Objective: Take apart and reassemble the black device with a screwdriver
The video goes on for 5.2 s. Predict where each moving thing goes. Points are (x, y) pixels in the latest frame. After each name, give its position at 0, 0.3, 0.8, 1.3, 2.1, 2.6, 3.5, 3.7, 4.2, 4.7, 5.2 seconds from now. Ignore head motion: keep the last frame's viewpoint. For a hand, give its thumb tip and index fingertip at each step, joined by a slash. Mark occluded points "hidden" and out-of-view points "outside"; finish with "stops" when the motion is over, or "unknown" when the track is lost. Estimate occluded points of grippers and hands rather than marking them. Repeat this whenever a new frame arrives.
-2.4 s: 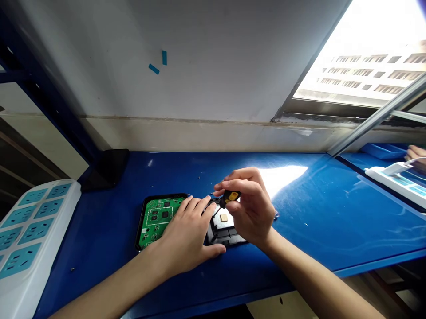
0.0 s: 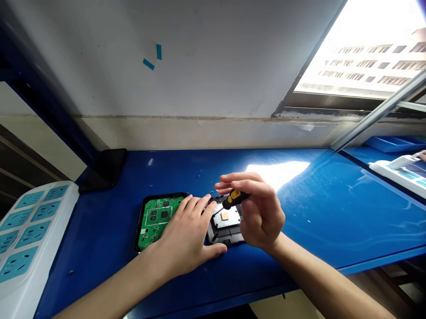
right hand: (243, 200)/(233, 186) (228, 203)/(228, 191) (236, 202)/(228, 187) (246, 192)/(235, 178) (232, 206)/(230, 185) (245, 202)/(232, 188) (233, 199)/(229, 191) (249, 196)/(232, 188) (251, 195)/(235, 185) (239, 195)/(229, 188) (233, 200)/(226, 192)

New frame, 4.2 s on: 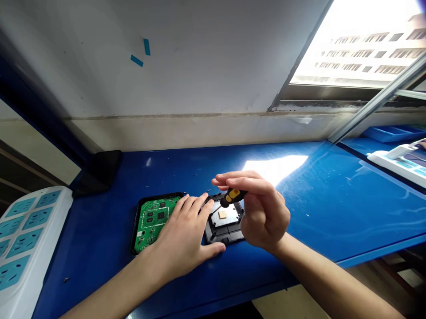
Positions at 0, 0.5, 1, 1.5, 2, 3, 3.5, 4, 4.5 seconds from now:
black and yellow screwdriver: (231, 197) (225, 197) (224, 198) (232, 192) (244, 174) (247, 175) (246, 177) (264, 170) (250, 164)
right hand: (246, 192)/(228, 184) (234, 194)/(222, 186) (227, 198)/(219, 191) (248, 191)/(235, 173) (257, 167)/(250, 152) (264, 165)/(258, 152) (253, 178)/(250, 164) (275, 168)/(276, 154) (254, 162)/(252, 148)

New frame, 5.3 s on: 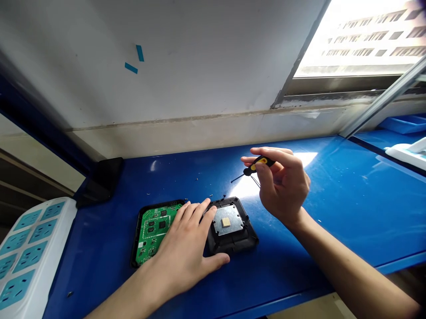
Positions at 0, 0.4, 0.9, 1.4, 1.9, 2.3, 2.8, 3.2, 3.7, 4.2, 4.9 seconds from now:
black and yellow screwdriver: (252, 168) (255, 168) (251, 170) (265, 165) (252, 189) (249, 194) (284, 246) stops
silver metal plate with yellow pad: (228, 220) (228, 220) (228, 220) (228, 220) (228, 220) (228, 220) (228, 220) (227, 223) (228, 223) (222, 209) (217, 204)
left hand: (225, 255)/(216, 209) (225, 255)/(216, 209) (224, 255)/(216, 208) (225, 255)/(216, 208) (223, 256)/(216, 210) (224, 254)/(216, 210) (223, 238)/(220, 212) (224, 233)/(221, 215) (220, 233)/(221, 215) (214, 218)/(215, 197) (212, 213)/(212, 193)
right hand: (255, 166)/(257, 153) (258, 164)/(261, 151) (254, 165)/(255, 154) (270, 157)/(272, 142) (240, 173)/(244, 170) (235, 185)/(240, 182) (237, 176)/(240, 171) (237, 174)/(238, 172) (233, 180)/(232, 178) (227, 230)/(219, 190) (223, 212)/(219, 189)

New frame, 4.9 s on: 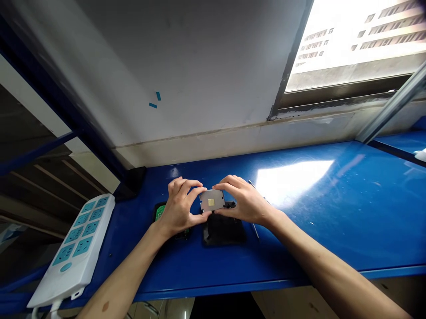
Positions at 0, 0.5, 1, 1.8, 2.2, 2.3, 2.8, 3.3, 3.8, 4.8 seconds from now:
left hand: (207, 208)/(206, 192) (207, 206)/(205, 191) (206, 205)/(204, 191) (206, 204)/(206, 191) (211, 209)/(209, 193) (212, 211)/(210, 194) (218, 209)/(210, 188) (218, 214)/(211, 189) (210, 209)/(205, 188) (206, 207)/(205, 188)
right hand: (216, 208)/(213, 189) (216, 207)/(213, 189) (218, 205)/(215, 188) (215, 209)/(212, 191) (210, 219)/(209, 194) (209, 222)/(207, 194) (209, 216)/(206, 187) (211, 214)/(209, 191) (214, 212)/(211, 187) (216, 208)/(215, 186)

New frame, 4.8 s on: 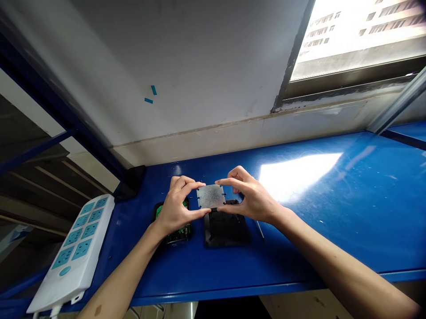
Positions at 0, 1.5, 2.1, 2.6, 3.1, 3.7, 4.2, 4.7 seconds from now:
left hand: (208, 206)/(206, 186) (216, 214)/(212, 193) (218, 210)/(208, 187) (225, 219)/(216, 190) (219, 216)/(211, 188) (216, 211)/(207, 187) (212, 210)/(207, 188) (209, 208)/(207, 188)
right hand: (218, 207)/(216, 184) (213, 218)/(211, 191) (211, 228)/(209, 184) (208, 223)/(205, 191) (215, 215)/(211, 190) (216, 213)/(214, 190) stops

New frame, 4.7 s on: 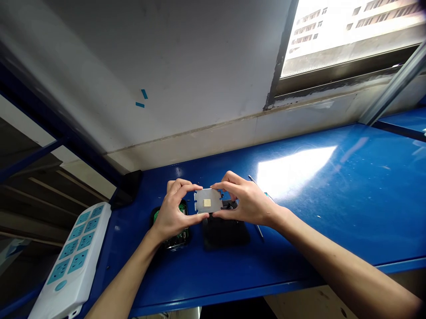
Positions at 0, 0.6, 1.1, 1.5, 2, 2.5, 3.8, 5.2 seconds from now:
silver metal plate with yellow pad: (208, 201) (210, 202) (210, 203) (209, 204) (220, 212) (221, 219) stops
left hand: (206, 210)/(203, 190) (207, 212)/(205, 191) (206, 212)/(205, 191) (207, 215)/(206, 193) (217, 221)/(217, 202) (219, 228)/(219, 210) (221, 230)/(218, 210) (222, 229)/(220, 210)
right hand: (214, 214)/(211, 189) (217, 212)/(212, 191) (217, 213)/(212, 191) (214, 215)/(210, 193) (229, 171)/(227, 165) (228, 174)/(226, 166) (228, 174)/(225, 170) (237, 177)/(242, 173)

